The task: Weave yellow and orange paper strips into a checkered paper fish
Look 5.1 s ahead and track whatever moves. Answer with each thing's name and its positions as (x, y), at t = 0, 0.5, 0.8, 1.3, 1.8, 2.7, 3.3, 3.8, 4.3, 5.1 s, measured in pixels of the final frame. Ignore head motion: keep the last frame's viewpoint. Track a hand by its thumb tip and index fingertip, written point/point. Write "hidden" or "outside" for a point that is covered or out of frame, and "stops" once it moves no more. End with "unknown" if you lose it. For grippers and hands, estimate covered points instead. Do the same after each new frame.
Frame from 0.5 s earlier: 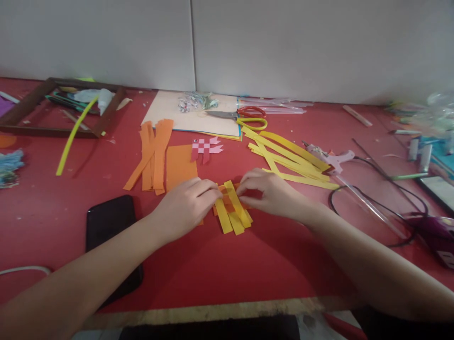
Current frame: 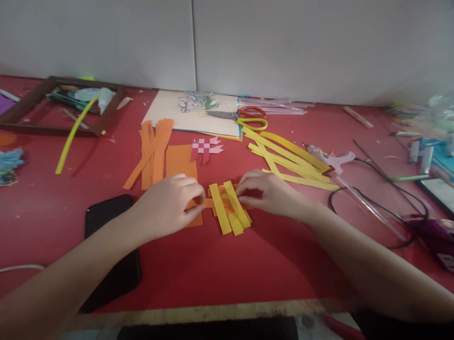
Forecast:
left hand: (202, 202)/(194, 206) (204, 205)/(198, 204) (209, 205)/(201, 207) (210, 204)/(204, 206) (211, 208)/(209, 210) (218, 203)/(209, 205) (214, 207)/(212, 201) (204, 202)/(201, 205) (212, 202)/(206, 204) (227, 243)/(232, 207)
right hand: (240, 196)/(238, 200) (243, 196)/(233, 188) (242, 196)/(238, 194) (241, 196)/(240, 195) (243, 197)/(241, 196) (243, 197)/(241, 197) (245, 197)/(242, 197) (244, 198)/(239, 197) (243, 200)/(237, 198) (246, 198)/(242, 201)

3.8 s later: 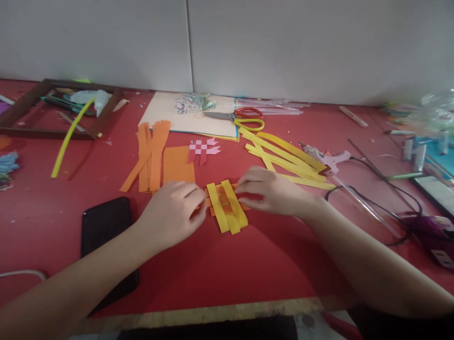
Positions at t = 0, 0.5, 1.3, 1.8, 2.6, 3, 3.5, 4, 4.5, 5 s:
left hand: (202, 203)/(199, 207) (210, 203)/(203, 205) (225, 244)/(230, 208) (225, 246)/(228, 208) (206, 208)/(198, 205) (207, 199)/(206, 197) (200, 201)/(197, 189) (203, 203)/(201, 196) (204, 200)/(201, 194) (223, 216)/(216, 192)
right hand: (241, 199)/(236, 197) (241, 201)/(235, 198) (244, 199)/(239, 202) (249, 195)/(246, 200) (248, 191)/(242, 191) (246, 191)/(242, 191) (249, 187)/(249, 187) (244, 197)/(247, 191) (236, 207)/(230, 197) (233, 212)/(225, 206)

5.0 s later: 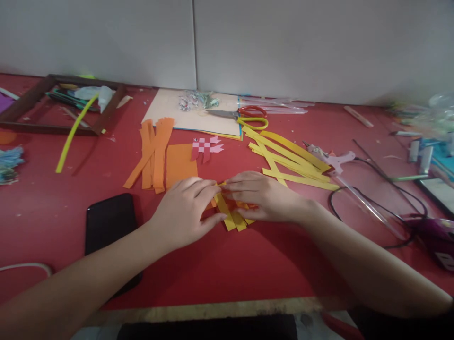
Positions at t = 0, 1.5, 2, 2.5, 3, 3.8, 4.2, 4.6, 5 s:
left hand: (225, 214)/(219, 190) (223, 210)/(221, 194) (217, 203)/(209, 194) (215, 203)/(209, 190) (215, 204)/(211, 191) (216, 204)/(214, 190) (215, 205)/(213, 190) (218, 196)/(211, 186) (212, 189)/(208, 182)
right hand: (236, 211)/(228, 204) (238, 199)/(226, 187) (225, 192)/(222, 182) (224, 195)/(222, 185) (235, 189)/(220, 184) (228, 191)/(220, 188) (225, 194)/(220, 192) stops

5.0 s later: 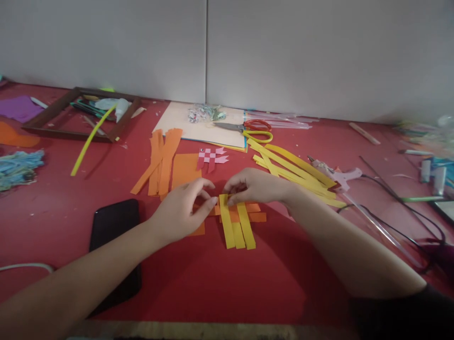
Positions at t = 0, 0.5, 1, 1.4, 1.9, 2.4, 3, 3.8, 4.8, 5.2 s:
orange paper strip: (215, 211) (213, 211) (213, 211) (213, 209) (181, 202) (188, 207) (196, 207) (200, 209) (208, 210) (208, 211)
left hand: (216, 200)/(212, 192) (215, 206)/(215, 192) (216, 205)/(215, 194) (209, 204)/(212, 193) (174, 197)/(178, 192) (190, 206)/(189, 201) (200, 204)/(203, 201) (199, 201)/(207, 204) (205, 207)/(219, 212) (207, 208)/(222, 211)
right hand: (228, 205)/(225, 202) (222, 200)/(222, 200) (221, 207)/(221, 204) (222, 205)/(223, 205) (221, 203)/(223, 202) (238, 199)/(235, 200) (238, 208)/(234, 212) (238, 217)/(234, 221) (240, 205)/(234, 206) (238, 204)/(234, 206)

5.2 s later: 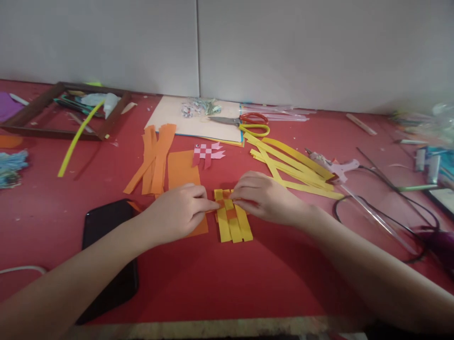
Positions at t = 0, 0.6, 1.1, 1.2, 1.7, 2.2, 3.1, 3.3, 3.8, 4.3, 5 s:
orange paper strip: (206, 208) (196, 206) (196, 206) (197, 206) (185, 207) (184, 210) (186, 211) (188, 210) (197, 209) stops
left hand: (205, 204)/(220, 207) (208, 207)/(219, 208) (208, 208)/(217, 207) (209, 207)/(215, 209) (219, 217)/(221, 211) (220, 222)/(223, 213) (215, 218)/(224, 212) (213, 210)/(217, 205) (209, 208)/(211, 209) (207, 205)/(218, 203) (208, 203)/(217, 203)
right hand: (236, 200)/(232, 201) (235, 200)/(232, 209) (233, 197)/(234, 203) (237, 202)/(237, 205) (239, 212)/(235, 203) (229, 202)/(228, 201) stops

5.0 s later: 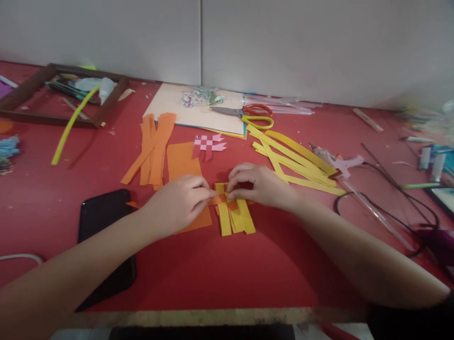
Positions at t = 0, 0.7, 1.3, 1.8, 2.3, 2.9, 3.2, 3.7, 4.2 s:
orange paper strip: (196, 202) (198, 202) (198, 203) (199, 202) (196, 203) (197, 203) (206, 202) stops
left hand: (208, 197)/(217, 196) (210, 198)/(218, 200) (218, 200)/(221, 196) (213, 204)/(216, 202) (208, 203)/(210, 204) (212, 209)/(216, 209) (212, 205)/(202, 202) (205, 201)/(204, 202) (205, 199)/(217, 195)
right hand: (228, 196)/(230, 195) (231, 193)/(230, 195) (234, 198)/(231, 194) (242, 201)/(234, 193) (244, 206)/(235, 196) stops

